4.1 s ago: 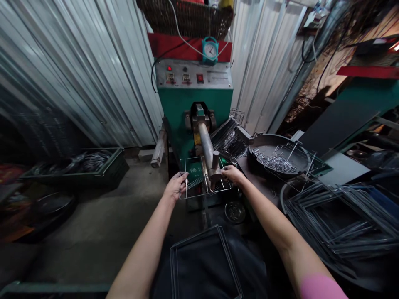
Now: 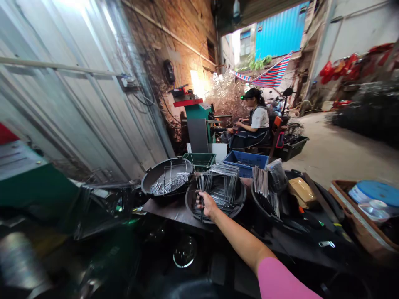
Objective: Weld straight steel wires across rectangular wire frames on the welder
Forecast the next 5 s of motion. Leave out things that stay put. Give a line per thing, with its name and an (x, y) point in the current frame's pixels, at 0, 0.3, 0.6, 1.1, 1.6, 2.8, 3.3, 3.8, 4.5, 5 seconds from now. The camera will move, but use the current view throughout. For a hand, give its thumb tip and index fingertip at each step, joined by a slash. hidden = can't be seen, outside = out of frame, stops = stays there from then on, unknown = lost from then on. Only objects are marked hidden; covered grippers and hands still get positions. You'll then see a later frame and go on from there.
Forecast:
bunch of straight steel wires: (201, 193) (181, 245) (172, 261) (168, 283) outside outside outside outside outside (174, 240)
rectangular wire frame: hidden hidden hidden outside outside (130, 293) (132, 286) (130, 284) (130, 284) (124, 298)
right hand: (197, 193)/(196, 193) (175, 243)/(175, 240) (166, 256)/(165, 254) (161, 293)/(163, 285) outside outside outside outside outside (172, 251)/(172, 246)

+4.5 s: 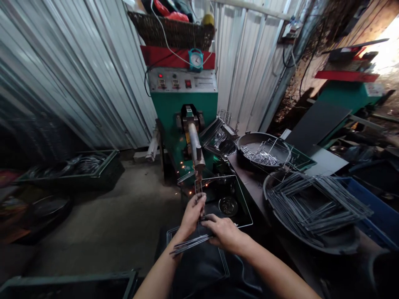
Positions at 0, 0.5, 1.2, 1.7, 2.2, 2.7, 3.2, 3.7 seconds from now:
bunch of straight steel wires: (193, 243) (260, 209) (247, 213) (203, 249) (203, 244) (203, 239) (204, 235) (204, 232)
rectangular wire frame: (225, 202) (220, 205) (211, 209) (204, 213) (204, 211) (204, 206) (205, 204) (204, 201)
left hand: (206, 195)/(206, 195) (204, 203)/(205, 206) (196, 209)/(196, 210) (186, 219)/(187, 219) (186, 217)/(188, 218) (187, 211)/(189, 213) (188, 211)/(189, 211) (188, 208)/(189, 209)
right hand: (208, 240)/(200, 224) (256, 214)/(254, 209) (244, 216)/(244, 212) (213, 254)/(202, 230) (211, 249)/(201, 230) (212, 241)/(202, 225) (212, 238)/(202, 223) (211, 236)/(203, 221)

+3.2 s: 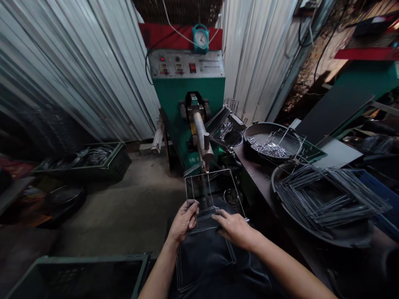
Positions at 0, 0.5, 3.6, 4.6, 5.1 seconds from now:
bunch of straight steel wires: (213, 228) (212, 224) (293, 264) (235, 205) (205, 247)
rectangular wire frame: hidden hidden (207, 242) (195, 213) (208, 205)
left hand: (196, 204)/(197, 204) (197, 201)/(197, 201) (195, 248)/(194, 242) (179, 215)/(180, 215) (190, 212)/(192, 212)
right hand: (220, 231)/(211, 216) (220, 228)/(211, 213) (290, 255)/(288, 251) (235, 215)/(232, 211) (217, 247)/(207, 220)

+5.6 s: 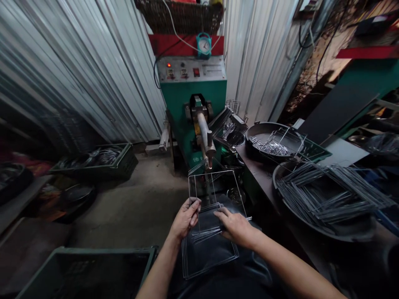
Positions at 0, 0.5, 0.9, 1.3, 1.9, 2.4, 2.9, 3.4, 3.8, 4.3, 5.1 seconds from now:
bunch of straight steel wires: (215, 232) (215, 221) (215, 217) (255, 199) (252, 205) (238, 205) (216, 219) (215, 220) (215, 215) (215, 214) (221, 172)
rectangular wire frame: (216, 197) (215, 191) (215, 189) (215, 192) (213, 192) (204, 194) (203, 195) (202, 195) (201, 193) (201, 193) (198, 185)
left hand: (198, 201)/(199, 202) (199, 194)/(200, 196) (199, 192)/(200, 194) (200, 192)/(199, 195) (199, 192)/(199, 192) (190, 196)/(190, 195) (188, 197)/(189, 197) (185, 199)/(187, 199) (185, 198)/(186, 198) (186, 197)/(186, 197) (184, 185)/(185, 185)
right hand: (224, 233)/(213, 213) (222, 222)/(213, 205) (219, 221)/(212, 203) (253, 202)/(252, 198) (250, 200)/(249, 198) (237, 205)/(236, 201) (227, 228)/(218, 208) (225, 224)/(214, 206) (223, 221)/(214, 205) (225, 219)/(215, 205) (217, 175)/(217, 177)

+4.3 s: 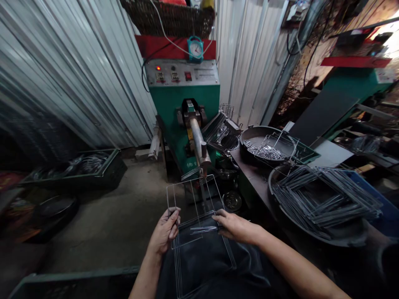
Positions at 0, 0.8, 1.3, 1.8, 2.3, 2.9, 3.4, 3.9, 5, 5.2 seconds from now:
bunch of straight steel wires: (211, 228) (217, 180) (215, 195) (218, 197) (217, 173) hidden hidden hidden hidden hidden
rectangular wire frame: (196, 206) (192, 197) (193, 205) (196, 208) (196, 182) (186, 169) (186, 168) (185, 167) (199, 164) (198, 162)
left hand: (178, 212)/(180, 211) (177, 198)/(177, 198) (179, 213)/(180, 212) (181, 214)/(181, 213) (182, 181)/(181, 183) (172, 169)/(172, 170) (171, 169)/(171, 170) (171, 169)/(170, 170) (187, 161)/(185, 164) (187, 162)/(184, 164)
right hand: (222, 233)/(211, 218) (213, 184)/(213, 186) (211, 199)/(213, 195) (214, 203)/(216, 193) (209, 177)/(209, 177) (197, 165)/(200, 165) unknown

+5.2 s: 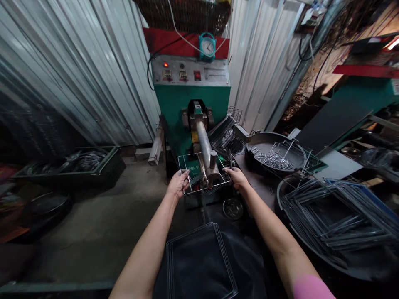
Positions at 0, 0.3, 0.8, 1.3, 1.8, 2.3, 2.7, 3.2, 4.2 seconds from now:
bunch of straight steel wires: hidden hidden hidden (244, 185) (231, 206) (221, 205) (219, 207) (220, 208) (243, 228)
rectangular wire frame: (203, 171) (211, 171) (218, 170) (215, 186) (198, 216) (203, 222) (199, 227) (200, 228) hidden
left hand: (191, 170)/(188, 173) (199, 171)/(195, 173) (208, 165)/(204, 171) (199, 185)/(197, 187) (181, 222)/(181, 220) (189, 229)/(189, 227) (187, 236)/(187, 233) (186, 236)/(186, 234) (185, 219)/(183, 214)
right hand: (224, 169)/(224, 170) (231, 170)/(231, 171) (238, 169)/(238, 171) (238, 191)/(235, 191) (226, 214)/(224, 215) (223, 208)/(228, 209) (222, 212)/(227, 212) (221, 213)/(227, 212) (241, 221)/(239, 217)

